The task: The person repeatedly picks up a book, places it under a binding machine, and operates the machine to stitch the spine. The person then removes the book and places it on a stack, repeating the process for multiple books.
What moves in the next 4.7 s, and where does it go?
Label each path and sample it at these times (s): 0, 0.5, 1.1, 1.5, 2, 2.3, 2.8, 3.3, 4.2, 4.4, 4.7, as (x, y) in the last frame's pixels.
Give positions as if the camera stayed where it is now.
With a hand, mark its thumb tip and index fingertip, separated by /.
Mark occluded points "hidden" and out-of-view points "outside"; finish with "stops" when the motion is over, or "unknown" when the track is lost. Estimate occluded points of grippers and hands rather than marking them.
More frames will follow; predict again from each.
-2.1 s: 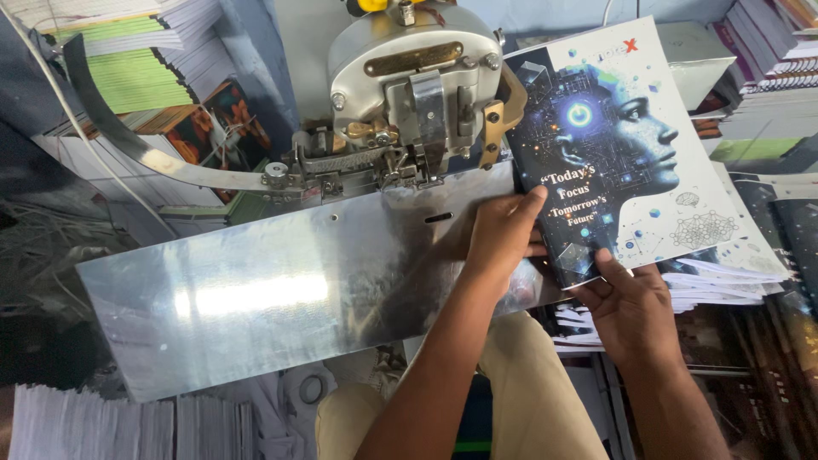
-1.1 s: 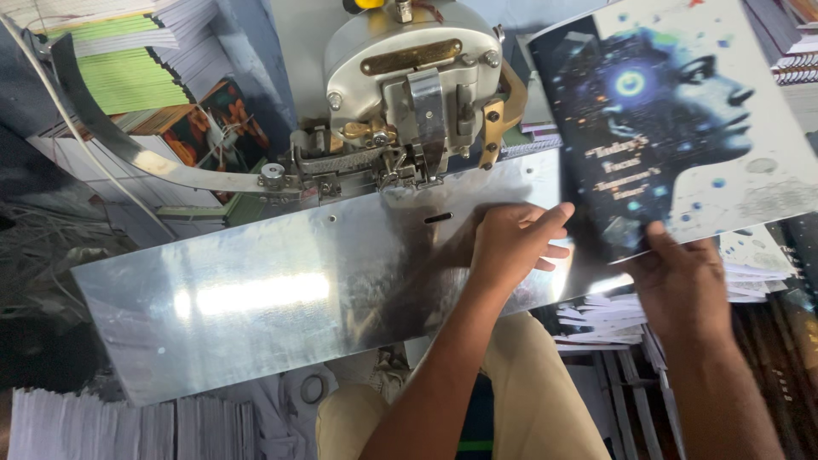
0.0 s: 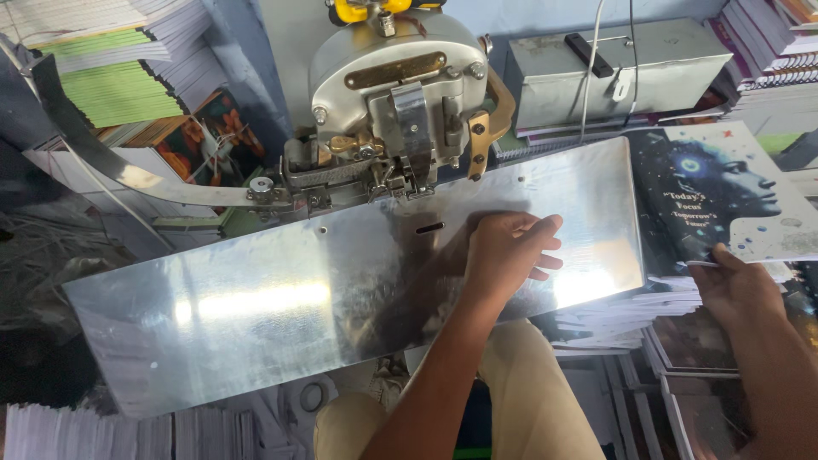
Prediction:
blue and white "Today's Focus" notebook: (718, 194) (703, 201) (691, 204) stops
left hand: (554, 221)/(554, 234) (553, 220)/(553, 234) (552, 225)/(552, 235) (521, 222)/(532, 209) (483, 237)/(496, 227) (450, 252)/(454, 237) (369, 265)/(358, 238) (294, 256)/(274, 233) (247, 256)/(257, 241) (249, 258)/(261, 242) (259, 261)/(275, 252)
right hand: (722, 247)/(717, 245) (710, 248)/(701, 253) (698, 241)/(711, 257) (633, 198)/(636, 183) (504, 201)/(509, 158) (502, 202)/(508, 163) (490, 215)/(492, 174) (409, 253)/(397, 222) (316, 276)/(293, 227) (306, 278)/(282, 223) (305, 275)/(281, 221)

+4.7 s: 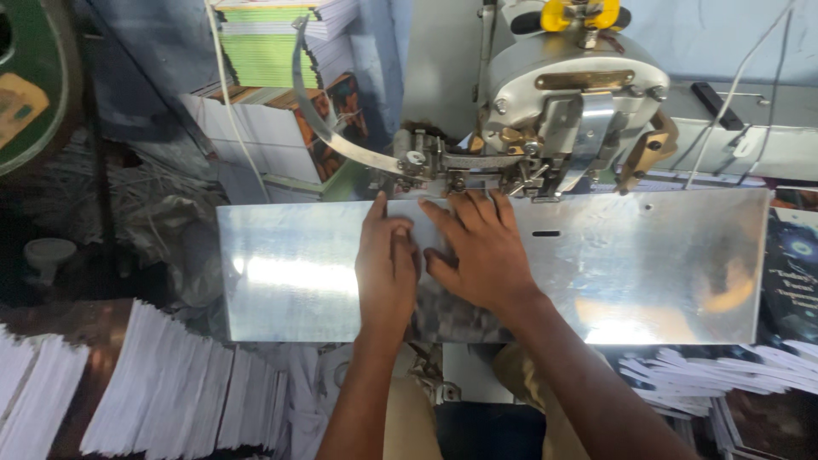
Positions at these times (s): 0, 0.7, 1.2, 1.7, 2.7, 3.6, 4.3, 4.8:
left hand: (397, 232)/(409, 228) (350, 255)/(342, 223) (190, 271)/(165, 243) (29, 328)/outside outside outside outside outside
right hand: (429, 256)/(426, 200) (427, 253)/(429, 199) (425, 253)/(430, 197) (427, 252)/(436, 196) (426, 253)/(437, 196) (426, 268)/(433, 232) (183, 312)/(192, 318) outside

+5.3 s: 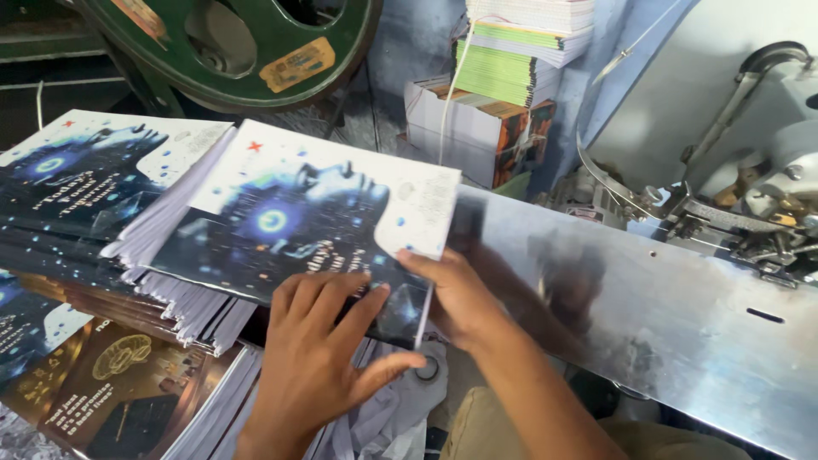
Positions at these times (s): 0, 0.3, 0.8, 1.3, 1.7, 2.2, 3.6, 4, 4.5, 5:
blue and white "Today's Focus" notebook: (313, 230) (394, 253) (470, 273) (509, 278) (521, 276) (520, 276) (522, 275) (520, 279) (515, 274) (509, 280)
left hand: (416, 355)/(376, 291) (402, 287)/(395, 252) (457, 242)/(468, 218) (495, 231)/(507, 195) (510, 227)/(525, 193) (511, 238)/(526, 199) (509, 242)/(517, 206) (488, 231)/(481, 185) (433, 228)/(430, 223) (411, 266)/(419, 251)
right hand: (405, 255)/(390, 247) (470, 280)/(459, 270) (533, 304)/(520, 292) (573, 310)/(560, 294) (583, 309)/(574, 290) stops

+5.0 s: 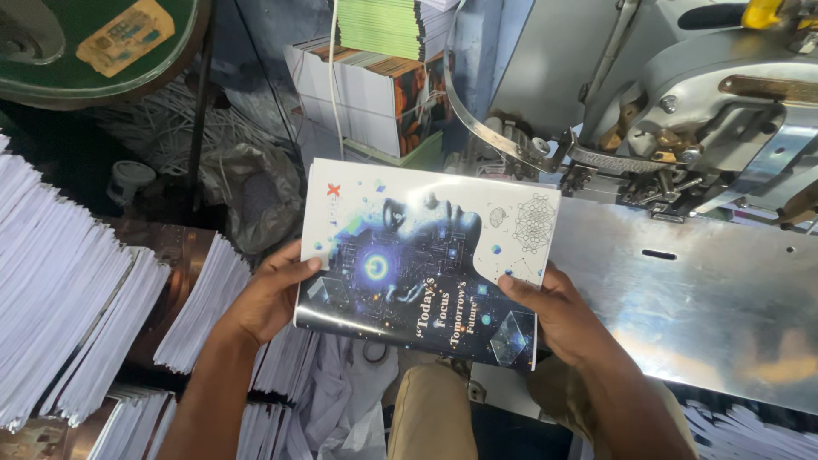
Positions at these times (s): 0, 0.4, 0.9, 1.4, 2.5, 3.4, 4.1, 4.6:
blue and white "Today's Focus" notebook: (427, 259) (429, 256) (407, 258) (365, 252) (305, 209) (322, 209) (368, 229) (382, 239)
left hand: (317, 262)/(330, 241) (319, 277)/(332, 264) (310, 265)/(317, 248) (270, 270)/(274, 253) (141, 244)/(163, 230) (193, 199)/(191, 187) (283, 159)/(285, 151) (305, 170)/(304, 164)
right hand: (507, 282)/(498, 258) (509, 280)/(499, 260) (501, 279)/(499, 250) (479, 347)/(450, 296) (395, 306)/(380, 290) (417, 258)/(404, 235) (469, 212)/(453, 209) (481, 209)/(485, 243)

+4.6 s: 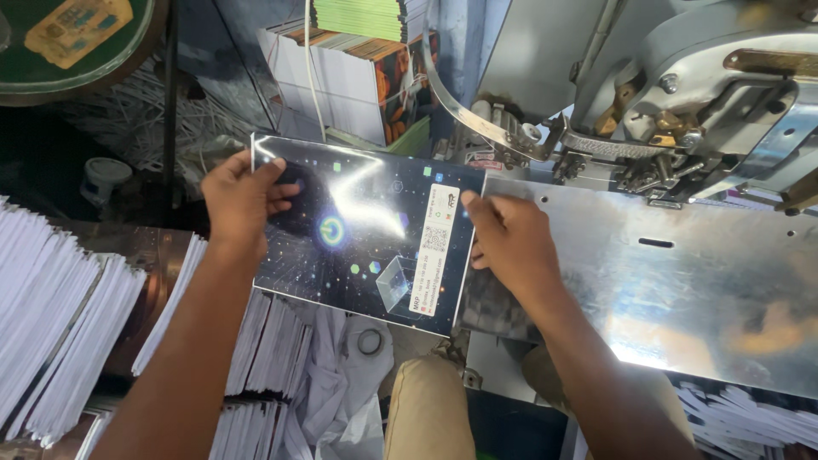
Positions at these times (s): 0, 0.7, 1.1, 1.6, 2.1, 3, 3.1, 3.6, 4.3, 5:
blue and white "Today's Focus" notebook: (364, 231) (394, 244) (425, 250) (457, 258) (498, 266) (536, 270) (542, 273) (555, 272) stops
left hand: (278, 162)/(278, 155) (311, 175)/(288, 173) (341, 180)/(313, 181) (373, 186)/(342, 186) (409, 191)/(378, 191) (446, 198)/(425, 159) (452, 197)/(435, 159) (467, 200)/(450, 164) (468, 206)/(451, 171) (473, 204)/(455, 168)
right hand: (466, 197)/(471, 232) (493, 205)/(501, 233) (529, 206)/(539, 238) (568, 211)/(571, 228) (612, 215)/(612, 235) (657, 225)/(653, 241) (660, 226)/(659, 245) (678, 239)/(725, 222) (675, 249)/(698, 204) (681, 253)/(700, 202)

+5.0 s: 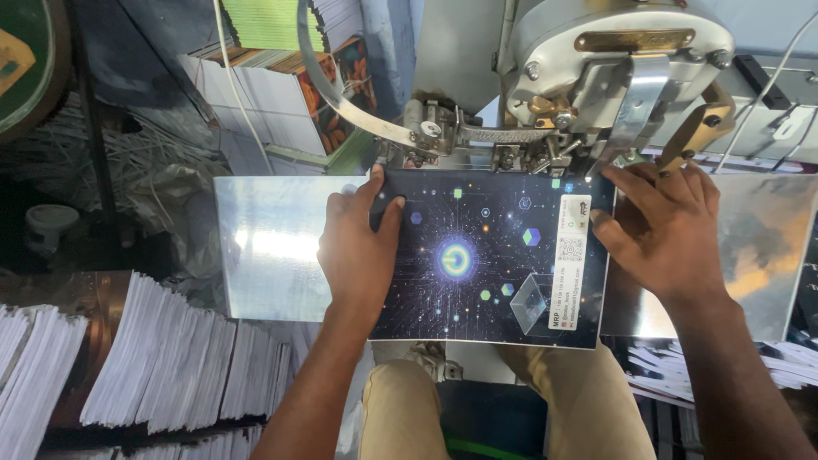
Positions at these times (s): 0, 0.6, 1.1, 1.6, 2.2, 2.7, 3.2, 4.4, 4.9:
blue and white "Today's Focus" notebook: (487, 258) (491, 260) (513, 261) (538, 262) (556, 263) (567, 263) (564, 261) (637, 263) (654, 264)
left hand: (398, 202)/(375, 169) (400, 210)/(385, 183) (421, 215)/(408, 183) (446, 216)/(435, 185) (468, 216)/(458, 184) (478, 218)/(466, 184) (476, 216)/(464, 182) (538, 225)/(525, 185) (546, 236)/(538, 187)
right hand: (598, 224)/(609, 172) (597, 224)/(610, 174) (613, 219)/(618, 168) (592, 225)/(603, 171) (613, 223)/(623, 168) (622, 220)/(635, 175) (615, 218)/(632, 171) (576, 211)/(604, 170) (591, 214)/(616, 172)

